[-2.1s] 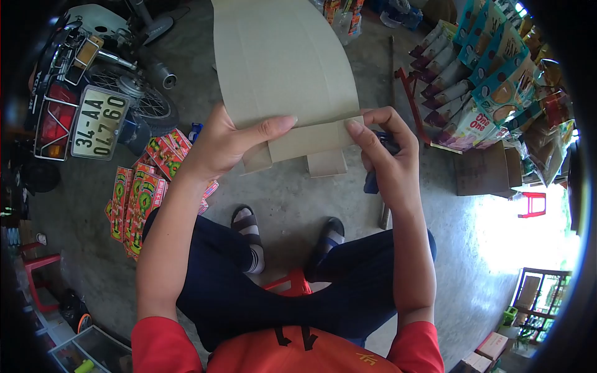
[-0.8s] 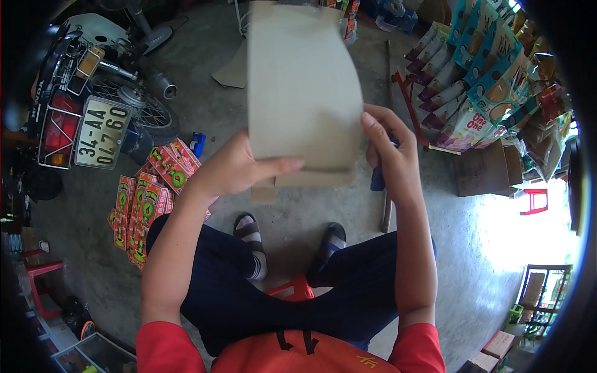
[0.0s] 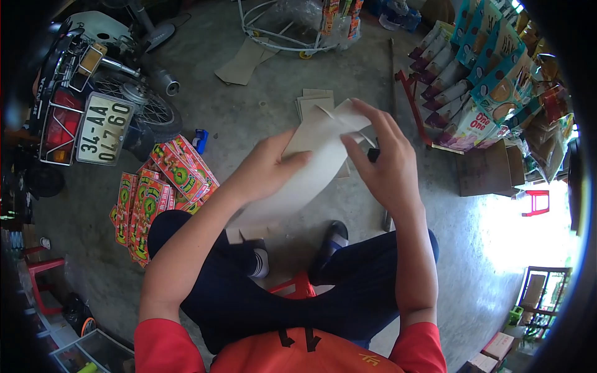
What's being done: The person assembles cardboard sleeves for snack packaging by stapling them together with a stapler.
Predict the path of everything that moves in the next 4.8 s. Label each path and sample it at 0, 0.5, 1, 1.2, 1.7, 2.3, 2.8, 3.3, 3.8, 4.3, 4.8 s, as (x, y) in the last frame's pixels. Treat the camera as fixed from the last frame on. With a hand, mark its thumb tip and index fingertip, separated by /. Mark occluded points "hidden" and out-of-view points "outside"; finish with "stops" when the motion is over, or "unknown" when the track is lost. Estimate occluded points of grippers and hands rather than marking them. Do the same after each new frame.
tan cardboard sleeve blank with end flaps: (298, 175) (300, 188) (292, 185) (290, 181) (301, 170) (303, 188) (302, 191) (310, 192) (296, 184) (303, 190) (311, 165)
blue stapler: (374, 155) (349, 168) (322, 181) (322, 179) (384, 152) (378, 164) (376, 164) (378, 164) (374, 158) (377, 162) (360, 177)
left hand: (312, 155)/(313, 140) (288, 118)/(300, 116) (291, 111)/(297, 114) (292, 117)/(298, 120) (278, 94)/(302, 111) (257, 110)/(324, 137) (246, 127)/(337, 142) (288, 162)/(353, 153) (274, 120)/(327, 129) (317, 145)/(335, 142) (312, 190)/(320, 133)
right hand: (350, 140)/(361, 100) (303, 165)/(309, 122) (303, 167)/(304, 119) (304, 166)/(303, 121) (349, 141)/(356, 116) (352, 127)/(356, 133) (368, 117)/(368, 127) (370, 116)/(369, 124) (347, 137)/(358, 105) (348, 145)/(351, 117) (335, 181)/(328, 146)

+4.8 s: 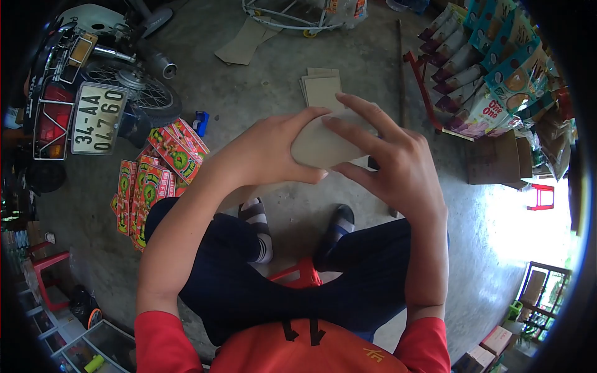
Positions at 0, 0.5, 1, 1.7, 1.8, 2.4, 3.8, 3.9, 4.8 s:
tan cardboard sleeve blank with end flaps: (317, 147) (310, 150) (334, 147) (338, 176) (341, 194) (307, 262) (256, 258) (242, 264) (194, 265)
blue stapler: (373, 162) (377, 158) (401, 150) (461, 176) (467, 197) (439, 231) (289, 239) (277, 249) (232, 276)
left hand: (319, 176)/(327, 112) (312, 184)/(328, 125) (325, 172)/(328, 135) (298, 167)/(302, 149) (296, 177)/(303, 154) (242, 247)/(252, 211) (218, 291)/(218, 266) (212, 289)/(214, 272) (177, 282)/(169, 251)
right hand: (344, 165)/(337, 126) (336, 165)/(335, 130) (355, 159)/(370, 127) (437, 124)/(435, 129) (449, 148)/(445, 155) (458, 216)/(470, 173) (282, 251)/(303, 223) (273, 262)/(289, 236) (238, 287)/(225, 276)

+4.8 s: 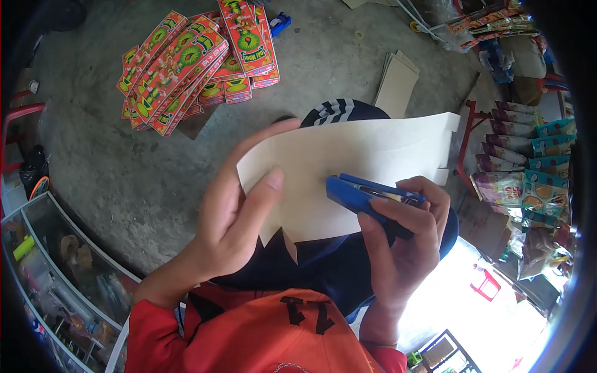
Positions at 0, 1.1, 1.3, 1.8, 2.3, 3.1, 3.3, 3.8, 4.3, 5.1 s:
tan cardboard sleeve blank with end flaps: (345, 163) (344, 168) (349, 168) (355, 179) (351, 177) (352, 175) (356, 195) (434, 187) (425, 188) (420, 198)
blue stapler: (375, 200) (336, 217) (339, 227) (335, 239) (328, 234) (371, 211) (466, 224) (517, 203) (463, 182) (454, 207)
left hand: (279, 178)/(288, 122) (258, 189)/(282, 142) (259, 199)/(288, 153) (259, 215)/(301, 161) (256, 211)/(299, 164) (277, 164)/(320, 138) (295, 157)/(336, 134) (404, 113)/(439, 119) (397, 117)/(441, 118) (409, 145)/(433, 148)
right hand: (357, 217)/(381, 198) (314, 225)/(360, 208) (314, 233)/(365, 216) (306, 240)/(355, 226) (301, 234)/(342, 215) (350, 215)/(388, 179) (481, 229)/(465, 202) (491, 194)/(518, 162) (448, 183)/(467, 170) (449, 199)/(463, 196)

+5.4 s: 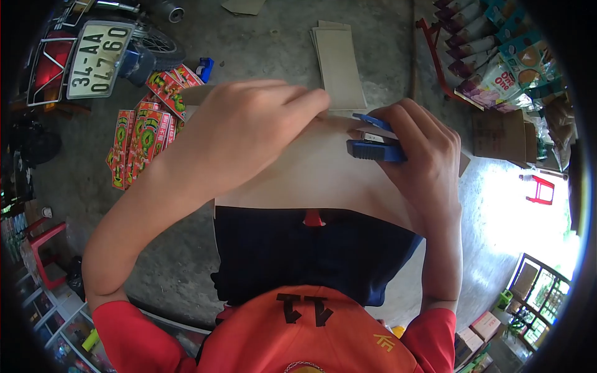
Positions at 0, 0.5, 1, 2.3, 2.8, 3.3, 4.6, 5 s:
tan cardboard sleeve blank with end flaps: (312, 163) (329, 168) (335, 170) (355, 166) (365, 170) (354, 165) (335, 185) (335, 192)
blue stapler: (377, 140) (381, 123) (394, 125) (425, 135) (452, 153) (484, 169) (429, 207) (434, 214)
left hand: (306, 123)/(307, 113) (329, 124)/(329, 107) (331, 126)/(331, 111) (364, 122)/(364, 107) (377, 132)/(381, 119) (328, 119)/(346, 104) (246, 154)/(290, 130) (237, 184)/(284, 152)
right hand: (367, 135)/(385, 125) (370, 133)/(386, 110) (377, 138)/(398, 117) (423, 143)/(435, 122) (442, 156)/(452, 139) (465, 164)/(478, 146) (430, 189)/(433, 166) (439, 198)/(428, 173)

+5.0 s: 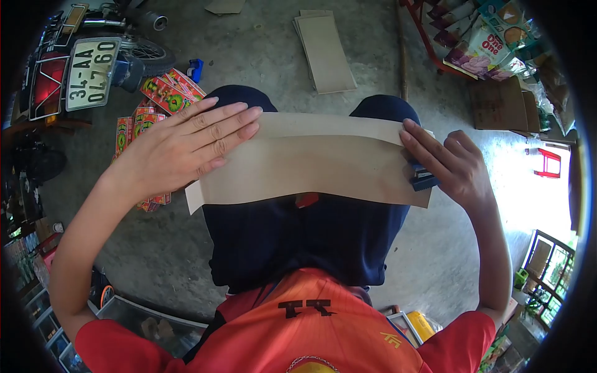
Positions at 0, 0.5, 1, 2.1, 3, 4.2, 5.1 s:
tan cardboard sleeve blank with end flaps: (308, 157) (295, 166) (306, 188) (289, 118) (302, 44) outside (309, 14)
blue stapler: (424, 175) (434, 182) (371, 133) (402, 92) (419, 65) outside outside
left hand: (215, 160)/(252, 123) (277, 136)/(282, 110) (298, 164)/(275, 137) (241, 106)/(236, 99) (241, 45)/(229, 36) outside outside
right hand: (428, 159)/(408, 129) (430, 163)/(418, 133) (352, 144)/(365, 132) (378, 119)/(389, 98) (408, 66)/(415, 57) outside/(374, 15) outside

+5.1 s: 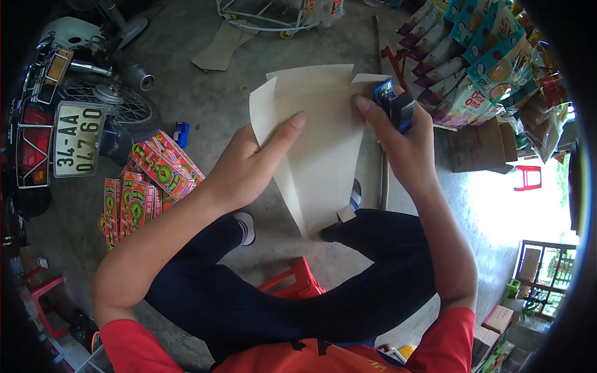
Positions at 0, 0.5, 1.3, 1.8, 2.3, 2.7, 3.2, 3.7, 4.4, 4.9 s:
tan cardboard sleeve blank with end flaps: (315, 145) (323, 109) (305, 135) (305, 124) (301, 130) (319, 94) (322, 92) (306, 83) (301, 78) (332, 67)
blue stapler: (395, 104) (396, 122) (384, 118) (348, 151) (379, 122) (377, 131) (355, 138) (349, 154) (389, 123) (356, 158)
left hand: (302, 116)/(309, 115) (295, 151)/(311, 99) (289, 94)/(306, 94) (289, 100)/(306, 96) (264, 75)/(289, 79) (296, 109)/(316, 106) (298, 106)/(319, 110) (279, 90)/(304, 93) (283, 93)/(307, 94) (317, 138)/(322, 116)
right hand: (360, 103)/(365, 110) (362, 108)/(361, 131) (356, 129)/(357, 112) (323, 164)/(334, 115) (350, 130)/(360, 139) (349, 140)/(353, 119) (340, 157)/(351, 108) (335, 177)/(342, 114) (355, 130)/(361, 122) (336, 166)/(352, 119)

